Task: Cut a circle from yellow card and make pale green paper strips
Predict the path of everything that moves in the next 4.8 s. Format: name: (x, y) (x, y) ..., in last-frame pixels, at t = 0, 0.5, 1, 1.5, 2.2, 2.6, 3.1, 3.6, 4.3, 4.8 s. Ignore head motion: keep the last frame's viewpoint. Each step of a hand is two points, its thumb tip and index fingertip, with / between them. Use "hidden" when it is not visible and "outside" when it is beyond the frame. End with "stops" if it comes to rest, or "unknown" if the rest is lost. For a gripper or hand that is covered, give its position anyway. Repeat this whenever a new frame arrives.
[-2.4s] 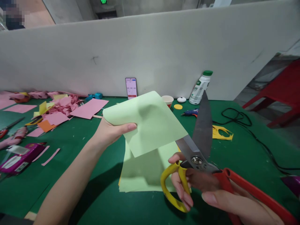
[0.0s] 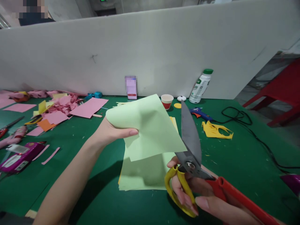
scissors with red and yellow handles: (191, 167) (192, 165) (192, 166) (188, 165) (167, 131) (169, 132) (173, 136) stops
pale green paper sheet: (148, 126) (150, 127) (148, 127) (141, 113) (134, 102) (145, 109) (169, 111) (153, 111) (160, 138) (173, 157)
left hand: (136, 133)/(138, 115) (137, 130)/(138, 114) (136, 131)/(138, 115) (131, 116)/(127, 104) (125, 101)/(126, 96) (138, 109)/(138, 102) (155, 122)/(149, 108) (124, 83)/(124, 95) unknown
right hand: (190, 196)/(166, 168) (190, 183)/(170, 171) (188, 181)/(169, 175) (187, 193)/(167, 168) (168, 134)/(170, 133) (147, 131)/(144, 132) (179, 97)/(176, 107) (213, 88)/(214, 96) (179, 130)/(178, 131) (181, 129)/(179, 130)

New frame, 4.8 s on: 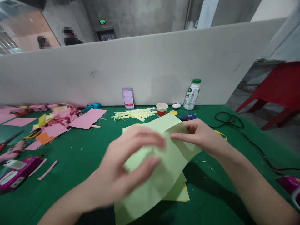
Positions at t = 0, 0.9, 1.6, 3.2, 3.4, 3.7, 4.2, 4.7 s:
pale green paper sheet: (164, 164) (168, 170) (158, 160) (150, 168) stops
left hand: (162, 150)/(168, 136) (179, 138)/(177, 139) (156, 137)/(153, 142) (152, 146)/(148, 154) stops
right hand: (169, 138)/(168, 139) (194, 128)/(196, 130) (180, 130)/(180, 125) (176, 141)/(179, 144) (178, 142)/(182, 147) (176, 144)/(179, 149) (176, 144)/(180, 148) (177, 146)/(184, 150)

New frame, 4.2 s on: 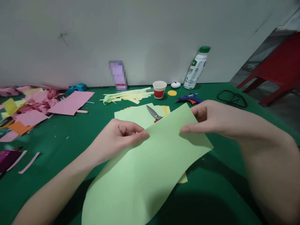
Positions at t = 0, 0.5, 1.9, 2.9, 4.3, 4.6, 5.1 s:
pale green paper sheet: (145, 164) (147, 164) (147, 163) (147, 164) (142, 163) (151, 148) (179, 133)
left hand: (149, 135)/(143, 145) (150, 136)/(143, 145) (150, 135)/(145, 142) (151, 133)/(146, 140) (148, 138)/(148, 145) (142, 135)/(144, 139) (128, 119)/(128, 126)
right hand: (179, 131)/(184, 135) (181, 133)/(189, 137) (181, 130)/(188, 135) (183, 127)/(186, 133) (174, 124)/(168, 130) (177, 121)/(172, 120) (185, 118)/(181, 125)

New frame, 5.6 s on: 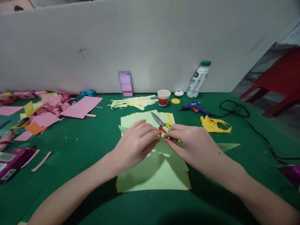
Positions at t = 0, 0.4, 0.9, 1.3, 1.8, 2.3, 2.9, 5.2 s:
pale green paper sheet: (164, 148) (162, 143) (172, 131) (185, 144) (147, 95) (152, 153) (161, 134) (157, 132)
left hand: (156, 138)/(161, 133) (150, 131)/(151, 133) (121, 108)/(125, 111) (159, 148)/(170, 142) (140, 123)/(129, 133) (176, 132)/(149, 138) (123, 103)/(125, 111) (130, 113)/(130, 116)
right hand: (168, 136)/(165, 142) (169, 137)/(167, 144) (182, 115)/(181, 121) (166, 121)/(164, 123) (173, 114)/(164, 108) (171, 121)/(163, 118) (182, 104)/(183, 108) (187, 100)/(187, 110)

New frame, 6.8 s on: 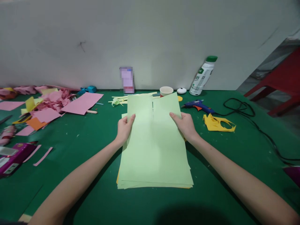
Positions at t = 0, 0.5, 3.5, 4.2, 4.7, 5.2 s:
pale green paper sheet: (155, 137) (154, 136) (154, 136) (155, 133) (168, 129) (170, 125)
left hand: (135, 116)/(129, 125) (134, 115)/(128, 125) (136, 125)/(127, 132) (134, 132)/(132, 136) (123, 127)/(120, 137) (125, 136)/(119, 141)
right hand: (170, 114)/(170, 118) (165, 118)/(168, 121) (171, 121)/(172, 120) (175, 122)/(176, 128) (180, 120)/(180, 127) (180, 122)/(177, 125)

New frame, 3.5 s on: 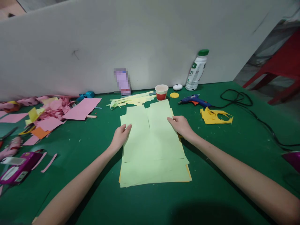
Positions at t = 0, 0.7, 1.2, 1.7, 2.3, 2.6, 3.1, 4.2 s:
pale green paper sheet: (151, 134) (151, 131) (163, 127) (165, 123) (146, 163) (155, 149) (154, 149) (141, 161)
left hand: (133, 126)/(125, 133) (131, 133)/(130, 137) (120, 129)/(118, 138) (122, 138)/(117, 143) (140, 130)/(146, 134) (144, 133)/(153, 137) (143, 150)/(147, 146) (161, 105)/(171, 109)
right hand: (167, 118)/(168, 117) (170, 119)/(172, 125) (175, 117)/(175, 123) (173, 118)/(171, 122) (158, 132)/(153, 139) (164, 135)/(164, 146) (187, 102)/(172, 118) (173, 109)/(172, 109)

